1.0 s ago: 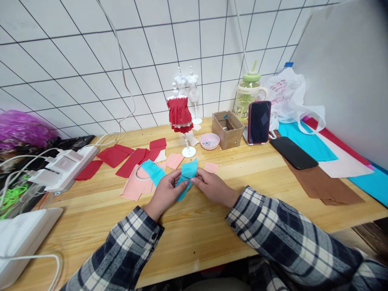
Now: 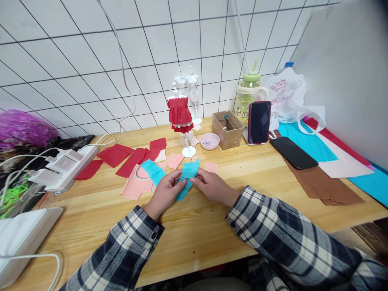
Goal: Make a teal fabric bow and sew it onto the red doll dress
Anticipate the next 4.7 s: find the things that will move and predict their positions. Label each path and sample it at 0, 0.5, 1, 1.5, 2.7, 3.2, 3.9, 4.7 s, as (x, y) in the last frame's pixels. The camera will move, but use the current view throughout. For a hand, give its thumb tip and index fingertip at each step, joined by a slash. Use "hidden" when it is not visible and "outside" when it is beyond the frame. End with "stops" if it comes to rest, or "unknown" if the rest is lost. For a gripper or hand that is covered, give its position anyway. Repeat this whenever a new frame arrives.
left hand: (190, 180)/(193, 172) (191, 181)/(194, 174) (192, 184)/(195, 178) (193, 183)/(195, 177) (184, 179)/(186, 179) (192, 181)/(193, 182) (187, 176)/(190, 178) (188, 178)/(191, 177)
right hand: (191, 180)/(190, 178) (191, 180)/(192, 181) (190, 182)/(191, 181) (191, 181)/(191, 181) (194, 178)/(192, 173) (192, 180)/(194, 181) (195, 172)/(196, 179) (193, 174)/(196, 180)

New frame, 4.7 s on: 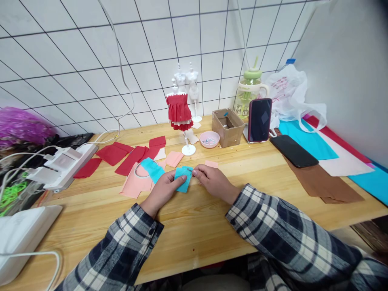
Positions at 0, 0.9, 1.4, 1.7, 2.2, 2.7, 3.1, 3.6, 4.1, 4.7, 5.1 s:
teal fabric piece: (183, 178) (183, 178) (183, 177) (183, 177) (183, 177) (183, 178) (183, 178) (180, 177) (173, 176) stops
pink fabric strip: (211, 164) (211, 164) (211, 164) (211, 164) (211, 164) (211, 164) (211, 164) (211, 164) (211, 164) (192, 178) (192, 169)
small black thread snips: (193, 171) (193, 170) (194, 170) (194, 171) (193, 171) (193, 171) (194, 171) (204, 166) (207, 167) (203, 168) (214, 158)
left hand: (188, 176)/(191, 175) (188, 176)/(191, 177) (188, 176)/(191, 176) (187, 175)/(191, 175) (187, 175)/(191, 175) (188, 176)/(189, 179) (188, 176)/(189, 179) (185, 174)/(187, 177) (175, 174)/(175, 160) (192, 180)/(193, 176) (182, 170)/(180, 170)
right hand: (193, 172)/(196, 179) (193, 171)/(195, 178) (194, 170)/(195, 178) (194, 170)/(194, 178) (194, 170)/(195, 178) (194, 170)/(195, 178) (194, 170)/(195, 178) (198, 168)/(200, 168) (204, 171)/(207, 171) (195, 173)/(199, 173) (203, 163)/(208, 159)

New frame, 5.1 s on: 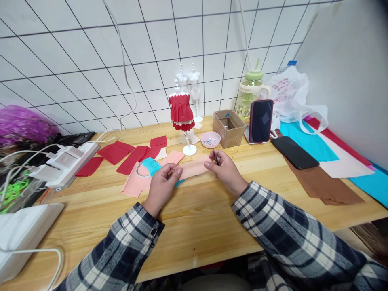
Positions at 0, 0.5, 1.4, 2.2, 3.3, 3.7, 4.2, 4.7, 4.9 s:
pink fabric strip: (193, 169) (186, 182) (193, 180) (191, 179) (185, 176) stops
small black thread snips: (215, 158) (206, 168) (209, 162) (220, 153) (196, 174) stops
left hand: (183, 170)/(181, 170) (175, 176)/(177, 162) (190, 179)/(192, 169) (189, 178)/(189, 179) (187, 176)/(185, 162) stops
right hand: (204, 163)/(210, 159) (196, 178)/(198, 170) (201, 169)/(205, 166) (212, 152)/(215, 157) (195, 172)/(200, 184) stops

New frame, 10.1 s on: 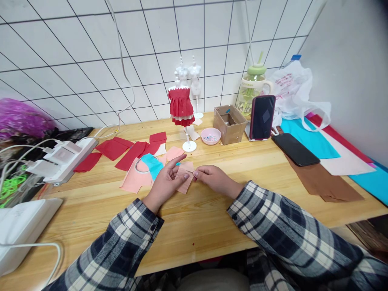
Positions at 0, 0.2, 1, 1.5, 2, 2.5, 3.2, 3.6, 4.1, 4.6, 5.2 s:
small black thread snips: (192, 172) (192, 172) hidden hidden (196, 173) (196, 172) (201, 172) (202, 171) (195, 168) (194, 167) hidden
left hand: (191, 175)/(186, 156) (191, 175)/(186, 156) (190, 175)/(189, 159) (191, 175)/(191, 169) (190, 174)/(189, 162) (188, 173)/(189, 163) (188, 175)/(189, 162) (189, 175)/(189, 162) (187, 172)/(179, 158) (183, 168)/(180, 166) (186, 170)/(184, 165)
right hand: (193, 173)/(195, 182) (194, 173)/(195, 182) (192, 175)/(195, 183) (193, 173)/(199, 181) (195, 170)/(198, 171) (193, 172)/(196, 175) (193, 174)/(196, 174) (193, 173)/(193, 173) (195, 165)/(196, 174) (195, 166)/(195, 174) (193, 170)/(200, 180)

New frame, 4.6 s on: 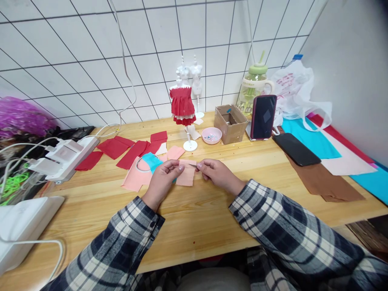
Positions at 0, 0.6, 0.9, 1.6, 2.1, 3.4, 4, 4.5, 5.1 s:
small black thread snips: (195, 166) hidden hidden hidden hidden (203, 170) (199, 168) stops
left hand: (184, 167)/(181, 165) (187, 169)/(185, 164) (188, 170)/(185, 164) (188, 169)/(185, 164) (188, 169)/(185, 159) (189, 172)/(187, 159) (190, 170)/(187, 162) (189, 169)/(188, 170) (190, 170)/(187, 168)
right hand: (196, 165)/(196, 173) (194, 169)/(201, 179) (194, 169)/(200, 178) (194, 170)/(198, 177) (194, 170)/(197, 177) (194, 171)/(198, 179) (196, 164)/(199, 174) (196, 166)/(202, 179) (195, 168)/(193, 171)

